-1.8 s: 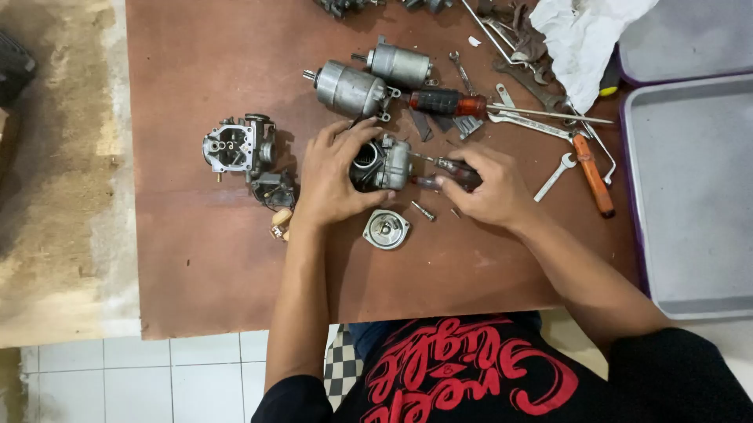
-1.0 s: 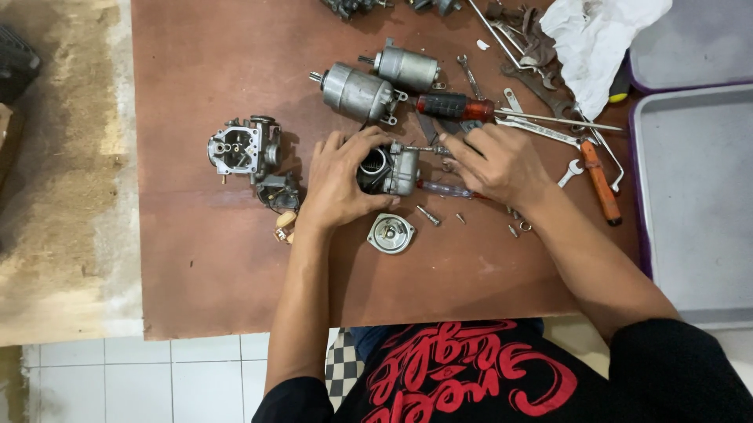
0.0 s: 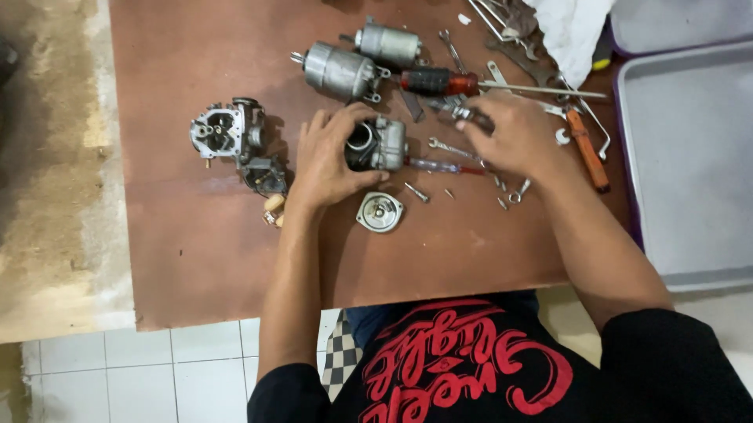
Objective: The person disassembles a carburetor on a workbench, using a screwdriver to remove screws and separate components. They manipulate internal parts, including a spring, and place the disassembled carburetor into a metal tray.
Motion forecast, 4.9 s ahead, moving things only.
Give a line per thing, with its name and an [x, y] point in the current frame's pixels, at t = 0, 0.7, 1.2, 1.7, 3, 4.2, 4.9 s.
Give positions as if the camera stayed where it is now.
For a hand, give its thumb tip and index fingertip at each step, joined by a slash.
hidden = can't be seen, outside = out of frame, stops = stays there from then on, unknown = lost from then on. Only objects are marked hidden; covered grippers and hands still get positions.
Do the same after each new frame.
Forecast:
grey metal carburetor with float bowl: [378, 145] [371, 146] [364, 143] [365, 146] [356, 128] stops
short dark-handled screwdriver: [466, 114] [503, 163] [509, 178] [523, 196] stops
left hand: [381, 182]/[377, 117] [363, 181]/[367, 116] [358, 171]/[355, 116] [362, 174]/[359, 123] [352, 163]/[345, 104] stops
right hand: [466, 122]/[468, 109] [490, 140]/[482, 119] [486, 142]/[483, 122] [455, 157]/[462, 126] [515, 124]/[507, 107] [500, 131]/[499, 112] [490, 134]/[495, 117]

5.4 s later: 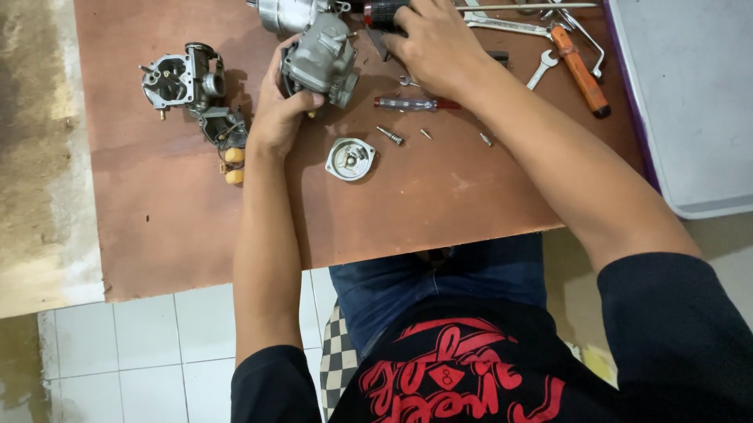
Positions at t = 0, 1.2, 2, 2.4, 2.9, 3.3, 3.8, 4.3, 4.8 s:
grey metal carburetor with float bowl: [319, 63] [320, 57] [318, 56] [321, 57] [345, 53] [346, 58] stops
left hand: [316, 102]/[307, 37] [314, 99]/[305, 34] [312, 98]/[304, 31] [317, 97]/[308, 32] [342, 93]/[319, 25] [277, 55]/[319, 23] [271, 52]/[323, 25] stops
right hand: [393, 47]/[385, 34] [445, 44]/[446, 35] outside [445, 46]/[449, 31] [379, 87]/[373, 13] [384, 88]/[382, 18] [387, 86]/[386, 16] [382, 65]/[389, 17] [381, 67]/[386, 17]

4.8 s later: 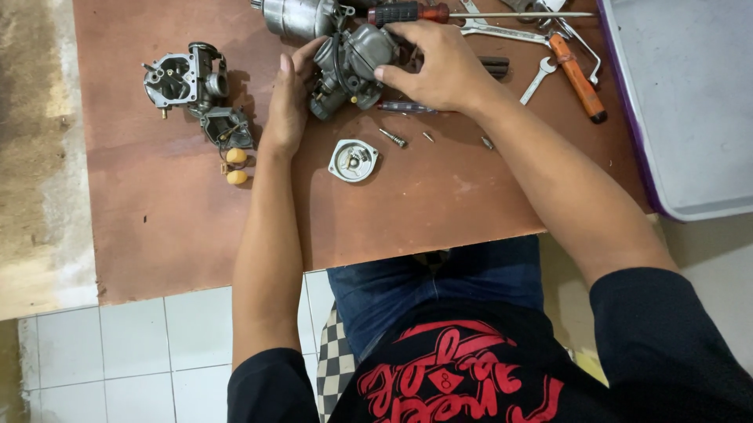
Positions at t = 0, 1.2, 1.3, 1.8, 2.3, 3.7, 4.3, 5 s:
grey metal carburetor with float bowl: [353, 68] [352, 75] [352, 75] [351, 75] [349, 74] [345, 77] [346, 82] [342, 84]
short dark-handled screwdriver: [489, 67] [489, 67] [489, 67] [489, 67] [489, 67] [489, 67] [461, 68] [420, 42]
adjuster screw with spring: [393, 137] [392, 137] [392, 129] [362, 100] [353, 88] hidden hidden hidden
left hand: [283, 59]/[327, 37] [325, 69]/[325, 48] [325, 69]/[325, 48] [324, 70]/[324, 49] [322, 75]/[326, 48] [337, 87]/[311, 39] [336, 87]/[319, 53] [333, 90]/[315, 55]
right hand: [386, 75]/[392, 27] [411, 141]/[391, 131] [407, 136]/[393, 122] [378, 113]/[364, 94] [360, 95]/[356, 80] [384, 105]/[378, 46] [494, 83]/[490, 68] unknown

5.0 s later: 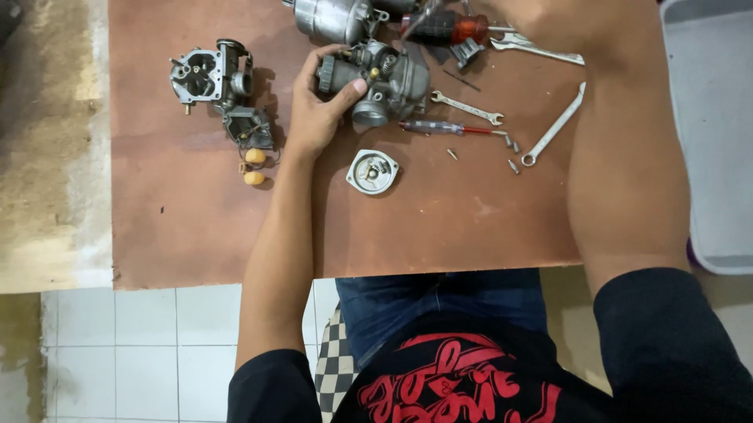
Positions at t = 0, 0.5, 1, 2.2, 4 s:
short dark-handled screwdriver: [467, 54] [417, 21] [422, 19] [414, 13] [412, 27]

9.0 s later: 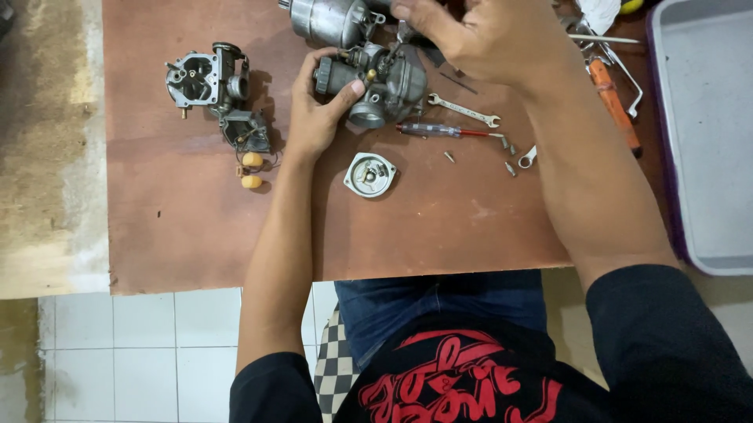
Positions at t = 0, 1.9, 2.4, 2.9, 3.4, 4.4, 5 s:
short dark-handled screwdriver: [405, 27] [406, 25] [422, 16] [437, 8] hidden hidden hidden
left hand: [360, 88]/[341, 53] [362, 86]/[342, 51] [357, 83]/[340, 49] [348, 72]/[342, 56] [350, 73]/[344, 58] [349, 72]/[342, 60] [337, 67]/[344, 59]

